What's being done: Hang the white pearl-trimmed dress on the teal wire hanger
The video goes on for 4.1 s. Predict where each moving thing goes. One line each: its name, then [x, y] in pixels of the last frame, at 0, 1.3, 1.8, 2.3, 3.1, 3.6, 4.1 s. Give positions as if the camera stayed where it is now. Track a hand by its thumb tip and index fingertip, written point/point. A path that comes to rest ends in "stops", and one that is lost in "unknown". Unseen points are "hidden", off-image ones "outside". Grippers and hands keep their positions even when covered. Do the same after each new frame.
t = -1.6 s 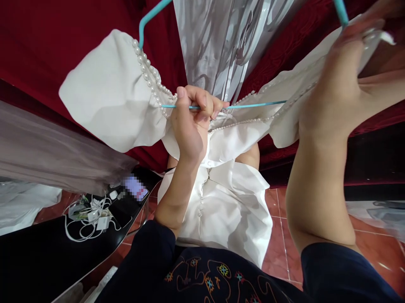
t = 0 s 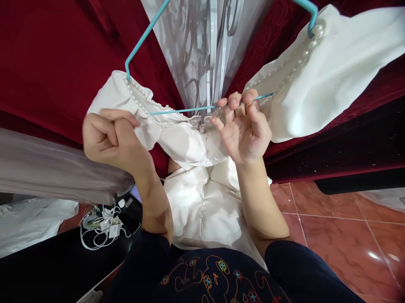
teal wire hanger: [212, 108] [202, 106] [200, 109] [200, 109] [215, 108] stops
left hand: [128, 118]/[118, 141] [134, 111]/[149, 116] [139, 117]/[152, 128] [134, 115]/[153, 129] [138, 126]/[140, 122] [100, 93]/[104, 82] [155, 109]/[152, 105]
right hand: [249, 105]/[236, 105] [252, 99]/[227, 101] [296, 46]/[305, 22] [337, 94]/[311, 81] [284, 85]/[261, 101] [289, 86]/[261, 103] [286, 91]/[260, 106]

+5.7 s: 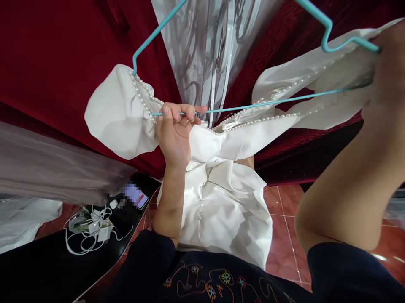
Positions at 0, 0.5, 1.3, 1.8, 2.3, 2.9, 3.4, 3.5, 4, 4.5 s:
white pearl-trimmed dress: hidden hidden [206, 159] [208, 159] [208, 159] [201, 159] [201, 166] [199, 171] [201, 173] [201, 176]
teal wire hanger: [231, 109] [226, 107] [215, 108] [218, 107] [219, 106] [213, 109] [216, 105] stops
left hand: [164, 102]/[178, 121] [163, 100]/[175, 117] [163, 103]/[178, 120] [164, 99]/[179, 121] [166, 102]/[179, 121] [168, 105]/[183, 124] [170, 105]/[185, 121] [167, 103]/[184, 120] [168, 103]/[185, 117] [168, 102]/[187, 118]

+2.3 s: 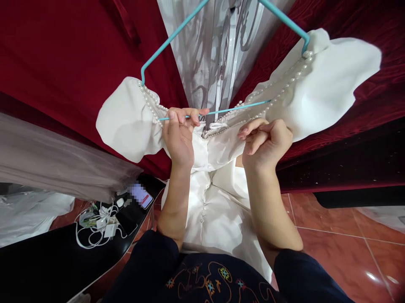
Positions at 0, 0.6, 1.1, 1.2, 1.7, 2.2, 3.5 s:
white pearl-trimmed dress: [210, 162] [204, 162] [203, 168] [201, 173] [203, 175] [203, 178] [207, 164]
left hand: [171, 107]/[184, 125] [173, 110]/[187, 127] [175, 110]/[188, 125] [173, 108]/[188, 123] [173, 108]/[188, 121] [173, 107]/[190, 122] [154, 127]/[135, 127]
right hand: [263, 122]/[261, 151] [238, 106]/[250, 106] [208, 136]/[217, 134] [200, 142]/[206, 138] [198, 146]/[203, 140] [193, 155]/[194, 148] [265, 106]/[239, 114]

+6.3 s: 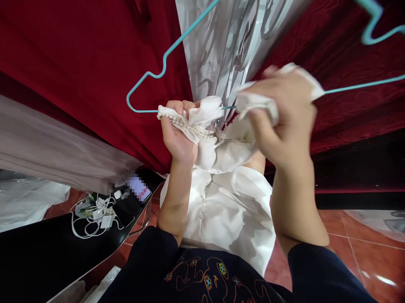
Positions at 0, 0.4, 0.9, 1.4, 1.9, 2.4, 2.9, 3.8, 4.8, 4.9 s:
white pearl-trimmed dress: [210, 162] [209, 161] [212, 159] [221, 160] [218, 157] [218, 151] [223, 155] [219, 161] [214, 160] [212, 162]
teal wire hanger: [228, 108] [221, 108] [223, 106] [227, 104] [242, 100] [240, 100] [239, 105] [230, 107] [212, 104] [211, 103]
left hand: [160, 104]/[180, 118] [139, 118]/[145, 111] [128, 52]/[138, 26] [192, 93]/[216, 100] [176, 84]/[190, 113] [171, 84]/[184, 114] [173, 83]/[185, 112] [212, 122]/[224, 131] [152, 98]/[160, 114] [161, 95]/[169, 110]
right hand: [243, 111]/[235, 106] [239, 110]/[232, 110] [236, 110]/[229, 107] [238, 115]/[230, 102] [334, 82]/[350, 104] [391, 65]/outside [376, 57]/[404, 65] [228, 113]/[234, 129] [218, 107]/[225, 126] [216, 106]/[224, 125]

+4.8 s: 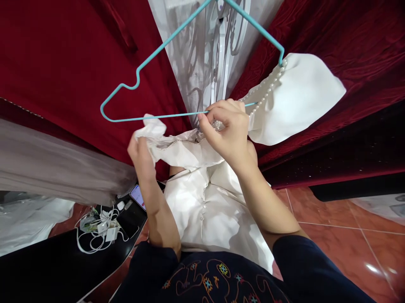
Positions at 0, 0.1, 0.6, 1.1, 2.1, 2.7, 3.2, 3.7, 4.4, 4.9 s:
white pearl-trimmed dress: [202, 162] [201, 164] [211, 178] [215, 171] [215, 170] [203, 173] [197, 175] [199, 171] [207, 173] [216, 166]
teal wire hanger: [195, 113] [194, 113] [206, 117] [211, 119] [222, 116] [223, 117] [231, 112] [231, 112] [227, 111] [222, 116]
left hand: [142, 113]/[151, 125] [150, 110]/[159, 121] [154, 115]/[162, 127] [154, 116]/[164, 127] [172, 121]/[176, 130] [185, 145]/[191, 136] [109, 130]/[104, 122] [118, 113]/[119, 116] [159, 118]/[168, 110] [180, 101]/[197, 126]
right hand: [200, 115]/[209, 131] [199, 115]/[208, 129] [279, 85]/[302, 66] [335, 55]/[320, 67] [242, 108]/[227, 103] [238, 117]/[228, 115] [246, 113]/[235, 109] [244, 113]/[235, 111] [238, 112]/[231, 115] [236, 121]/[229, 116]

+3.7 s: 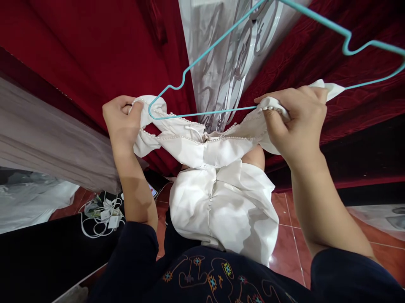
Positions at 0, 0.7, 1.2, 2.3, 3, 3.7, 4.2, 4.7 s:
white pearl-trimmed dress: [214, 162] [227, 161] [235, 156] [236, 151] [225, 153] [221, 154] [218, 154] [232, 153]
teal wire hanger: [252, 108] [248, 107] [246, 109] [249, 106] [228, 109] [226, 110] [217, 109] [223, 111]
left hand: [140, 101]/[142, 103] [197, 102]/[207, 95] [208, 91]/[219, 117] [210, 95]/[218, 116] [208, 93]/[194, 60] [131, 100]/[141, 103] [169, 122]/[168, 122] [200, 106]/[200, 98]
right hand: [266, 108]/[255, 107] [260, 108]/[251, 111] [260, 115]/[252, 110] [283, 103]/[301, 83] [236, 110]/[233, 112] [239, 109]/[234, 113] [231, 111]/[228, 112] [233, 113]/[230, 114]

